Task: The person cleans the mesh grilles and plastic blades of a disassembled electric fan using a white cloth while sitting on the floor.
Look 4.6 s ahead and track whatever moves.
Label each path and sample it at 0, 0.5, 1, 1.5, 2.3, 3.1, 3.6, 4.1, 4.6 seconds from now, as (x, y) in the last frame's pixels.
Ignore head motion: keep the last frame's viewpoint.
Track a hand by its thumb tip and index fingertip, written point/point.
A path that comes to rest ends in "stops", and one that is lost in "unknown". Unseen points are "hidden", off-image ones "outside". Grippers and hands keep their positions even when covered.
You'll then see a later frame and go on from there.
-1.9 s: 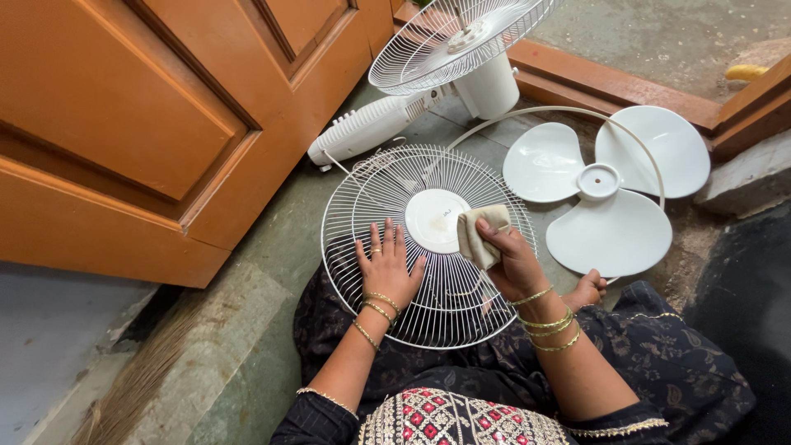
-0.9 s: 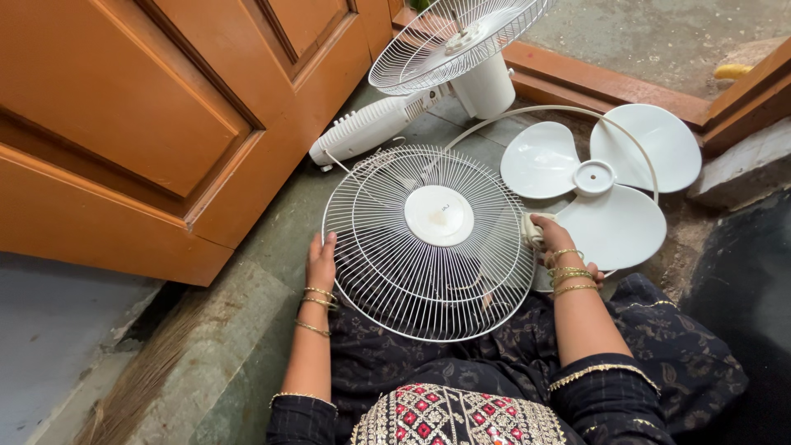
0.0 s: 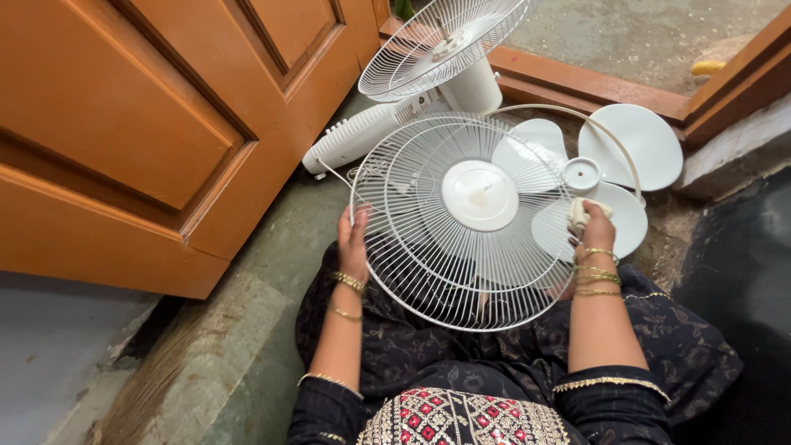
white wire front fan grille: (478, 201) (523, 196) stops
folded white cloth: (585, 214) (646, 207) (638, 218) (572, 203) (515, 221) (458, 258) (487, 235) (515, 219) (555, 205)
left hand: (361, 214)/(358, 201) (409, 207)/(406, 198) (412, 205)/(408, 197) (418, 210)/(404, 196) (433, 225)/(403, 193) stops
right hand: (587, 200)/(582, 203) (642, 193)/(638, 208) (634, 208)/(631, 221) (559, 202)/(566, 203) (502, 221)/(514, 226) (449, 264)/(463, 258) (475, 235)/(491, 240) (504, 215)/(519, 222) (550, 198)/(556, 199)

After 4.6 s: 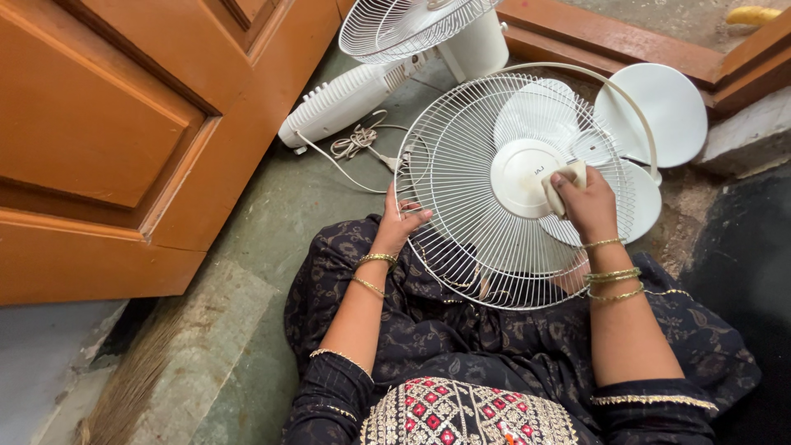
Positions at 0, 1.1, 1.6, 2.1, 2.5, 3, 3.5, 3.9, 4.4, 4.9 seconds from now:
folded white cloth: (562, 184) (556, 186) (519, 204) (518, 204) (501, 212) (469, 234) (513, 198) (511, 200) (464, 235) (508, 196)
right hand: (557, 177)/(563, 176) (548, 178)/(552, 179) (507, 200)/(516, 201) (505, 202)/(519, 205) (488, 214)/(495, 219) (454, 242)/(471, 239) (496, 203)/(515, 208) (496, 203)/(516, 207) (451, 242)/(470, 240) (494, 202)/(513, 204)

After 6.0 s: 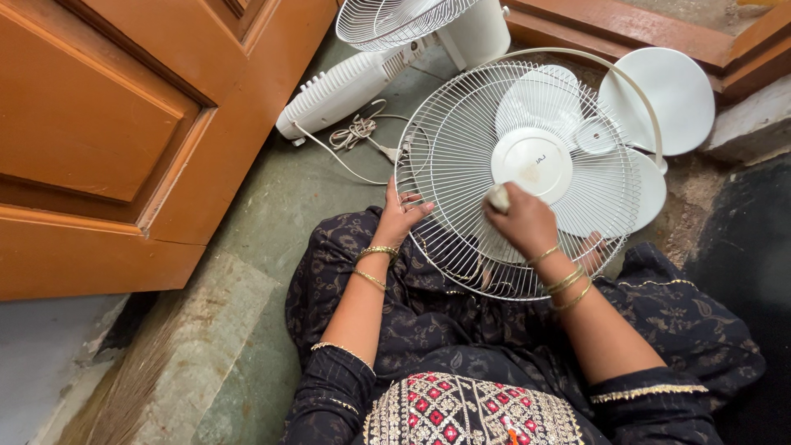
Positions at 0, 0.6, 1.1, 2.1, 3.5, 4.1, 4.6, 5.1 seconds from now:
folded white cloth: (498, 199) (458, 230) (507, 188) (496, 198) (499, 191) (469, 214) (476, 211) (497, 193)
right hand: (481, 204)/(498, 205) (447, 239)/(463, 231) (492, 191)/(510, 193) (479, 201)/(493, 206) (484, 195)/(500, 199) (453, 220)/(471, 218) (461, 217)/(475, 215) (481, 193)/(499, 198)

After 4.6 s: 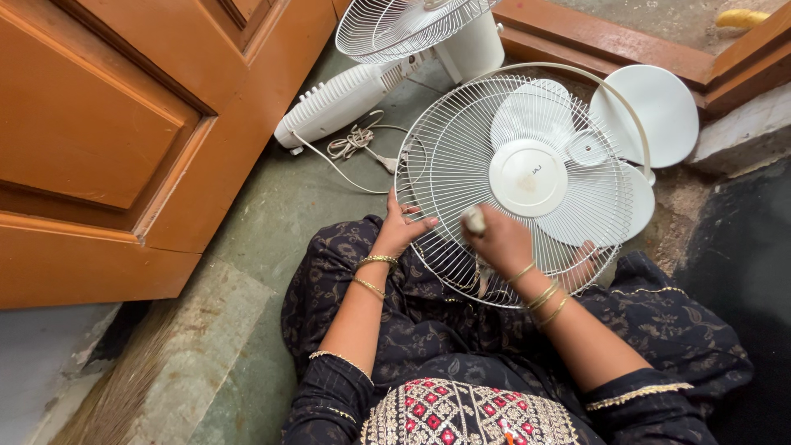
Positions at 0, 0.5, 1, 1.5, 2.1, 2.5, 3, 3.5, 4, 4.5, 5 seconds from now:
white wire front fan grille: (525, 180) (524, 180) (525, 180) (529, 179) (530, 180) (527, 179) (525, 181) (522, 181) (519, 180) (516, 180) (509, 169)
folded white cloth: (473, 221) (493, 204) (448, 239) (514, 192) (452, 231) (504, 195) (479, 212) (474, 215) (618, 207) (625, 211) (620, 194)
left hand: (434, 223)/(389, 189) (432, 222)/(389, 189) (433, 222)/(390, 189) (437, 222)/(393, 185) (414, 207)/(405, 186) (414, 207)/(402, 185) (417, 209)/(399, 184) (422, 211)/(390, 191) (420, 211)/(391, 185) (406, 216)/(382, 184) (398, 212)/(371, 185)
right hand: (459, 227)/(472, 225) (478, 204)/(495, 209) (438, 246)/(450, 241) (498, 191)/(511, 198) (442, 234)/(452, 223) (490, 195)/(509, 201) (466, 217)/(483, 215) (466, 218)/(478, 220) (619, 187)/(628, 193) (633, 196)/(631, 199) (626, 180)/(625, 184)

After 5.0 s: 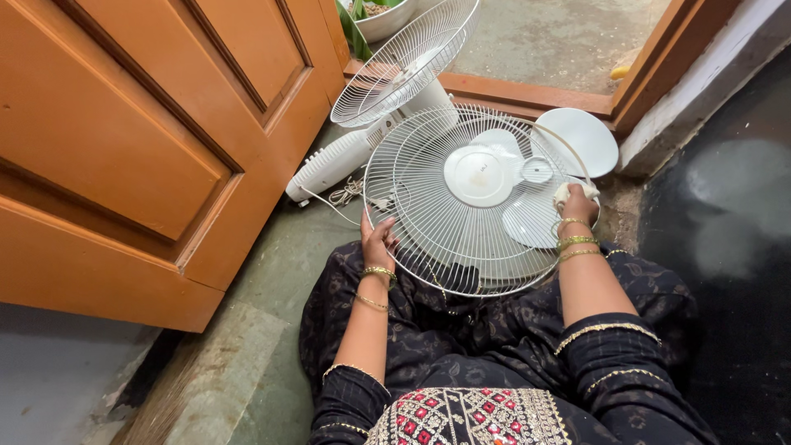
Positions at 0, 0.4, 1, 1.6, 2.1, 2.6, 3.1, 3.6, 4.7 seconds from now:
white wire front fan grille: (477, 182) (476, 183) (477, 176) (491, 171) (496, 180) (497, 184) stops
folded white cloth: (570, 194) (563, 200) (577, 192) (590, 189) (591, 195) (592, 196) (592, 184) (585, 183) (490, 205)
left hand: (391, 221)/(367, 207) (392, 216)/(370, 200) (394, 209)/(376, 196) (400, 207)/(388, 192) (407, 214)/(394, 200) (413, 215)/(398, 206) (414, 218)/(402, 207) (416, 221)/(398, 217) (428, 222)/(401, 216)
right hand: (570, 181)/(572, 187) (566, 186)/(566, 194) (580, 182)/(582, 191) (594, 178)/(596, 186) (594, 183)/(600, 191) (594, 186)/(599, 195) (594, 173)/(607, 182) (584, 173)/(596, 179) (478, 205)/(485, 204)

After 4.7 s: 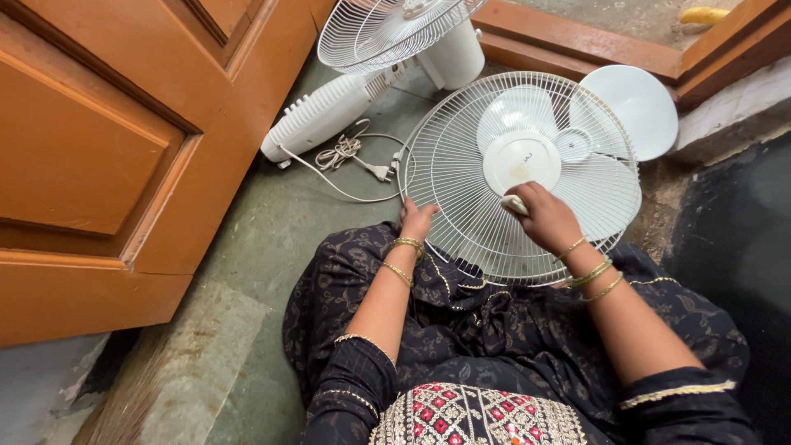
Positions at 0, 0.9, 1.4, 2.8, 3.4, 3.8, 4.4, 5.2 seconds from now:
white wire front fan grille: (522, 168) (554, 165) stops
folded white cloth: (514, 205) (552, 184) (511, 207) (502, 211) (552, 178) (557, 176) (516, 196) (551, 176)
left hand: (436, 208)/(405, 195) (428, 189)/(437, 182) (429, 191)/(441, 185) (435, 198)/(440, 205) stops
right hand: (501, 206)/(508, 202) (540, 183)/(549, 179) (494, 207)/(509, 211) (485, 214)/(499, 211) (535, 180)/(545, 182) (540, 177)/(544, 176) (498, 195)/(513, 199) (533, 178)/(545, 180)

